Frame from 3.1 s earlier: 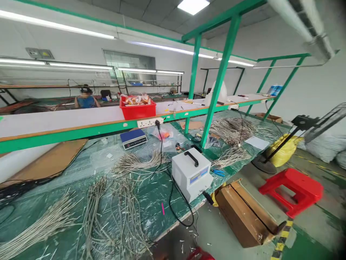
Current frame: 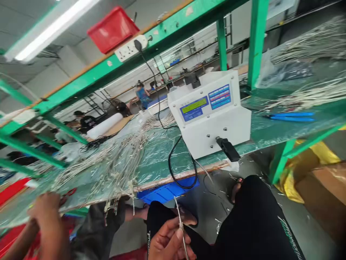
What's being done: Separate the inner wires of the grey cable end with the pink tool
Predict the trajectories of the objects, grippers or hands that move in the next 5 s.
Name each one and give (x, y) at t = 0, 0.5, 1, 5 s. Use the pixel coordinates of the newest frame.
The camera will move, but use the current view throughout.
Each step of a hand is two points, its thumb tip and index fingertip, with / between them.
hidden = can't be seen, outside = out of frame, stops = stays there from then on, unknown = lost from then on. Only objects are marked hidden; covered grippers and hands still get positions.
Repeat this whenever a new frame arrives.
grey cable: hidden (187, 218) (174, 214) hidden
pink pen-shaped tool: hidden (185, 211) (170, 195) hidden

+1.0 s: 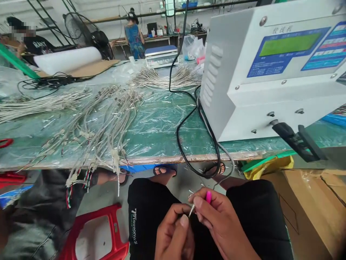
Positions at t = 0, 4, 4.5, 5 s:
grey cable: (191, 212) hidden (202, 207) (202, 204)
pink pen-shaped tool: (209, 198) hidden (238, 242) (238, 244)

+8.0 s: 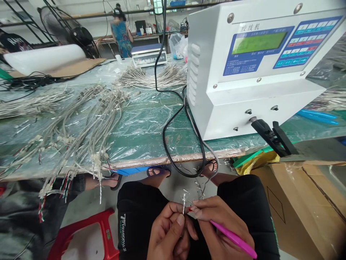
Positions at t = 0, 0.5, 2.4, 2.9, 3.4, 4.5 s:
pink pen-shaped tool: (227, 234) (217, 221) (222, 243) (225, 240) (222, 246) (224, 245)
right hand: (198, 213)/(195, 221) (198, 208)/(194, 216) (197, 218)/(192, 229) (199, 216)/(194, 224) (197, 220)/(193, 230) (197, 218)/(191, 224)

